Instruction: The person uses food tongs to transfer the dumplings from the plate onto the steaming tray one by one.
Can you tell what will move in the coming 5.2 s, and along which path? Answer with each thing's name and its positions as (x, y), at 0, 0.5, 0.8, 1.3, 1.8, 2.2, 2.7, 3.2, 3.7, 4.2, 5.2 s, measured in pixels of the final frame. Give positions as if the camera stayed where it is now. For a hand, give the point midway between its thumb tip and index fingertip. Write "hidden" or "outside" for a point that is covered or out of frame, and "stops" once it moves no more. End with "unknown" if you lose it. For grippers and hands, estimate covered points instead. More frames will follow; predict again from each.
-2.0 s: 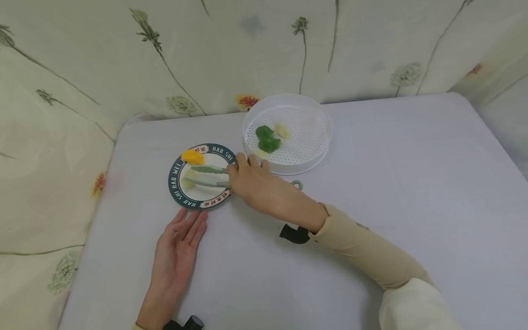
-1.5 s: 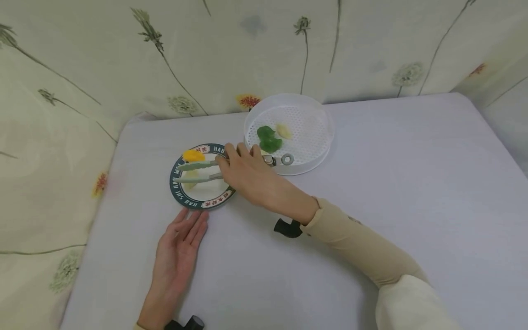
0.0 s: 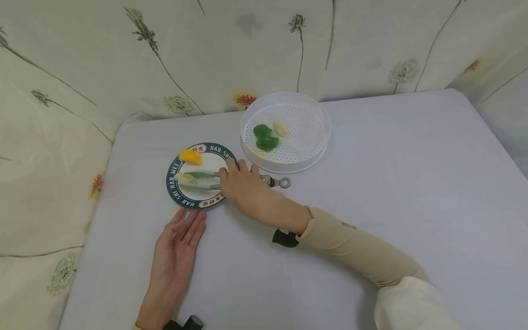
green-tipped food tongs: (217, 181) (225, 177) (235, 171) (271, 154) (322, 151) (325, 153) (324, 150) (301, 150) (259, 158) (230, 163) (217, 164)
pale cream dumpling: (183, 178) (190, 174) (200, 166) (233, 146) (282, 137) (287, 141) (283, 156) stops
right hand: (242, 179) (249, 175) (259, 172) (289, 161) (337, 158) (342, 163) (339, 156) (317, 155) (277, 163) (255, 166) (239, 164)

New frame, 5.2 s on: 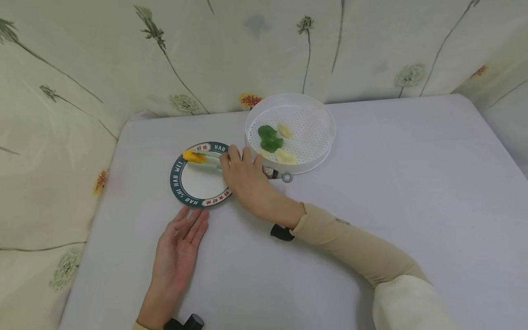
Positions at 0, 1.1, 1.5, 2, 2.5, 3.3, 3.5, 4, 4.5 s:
green-tipped food tongs: (221, 163) (237, 160) (252, 155) (277, 150) (310, 148) (326, 154) (329, 155) (314, 155) (287, 165)
orange dumpling: (195, 157) (207, 155) (221, 147) (244, 139) (275, 134) (294, 141) (295, 141) (294, 146) (294, 146)
right hand: (243, 164) (262, 164) (277, 160) (303, 159) (328, 156) (349, 163) (349, 165) (330, 159) (301, 175)

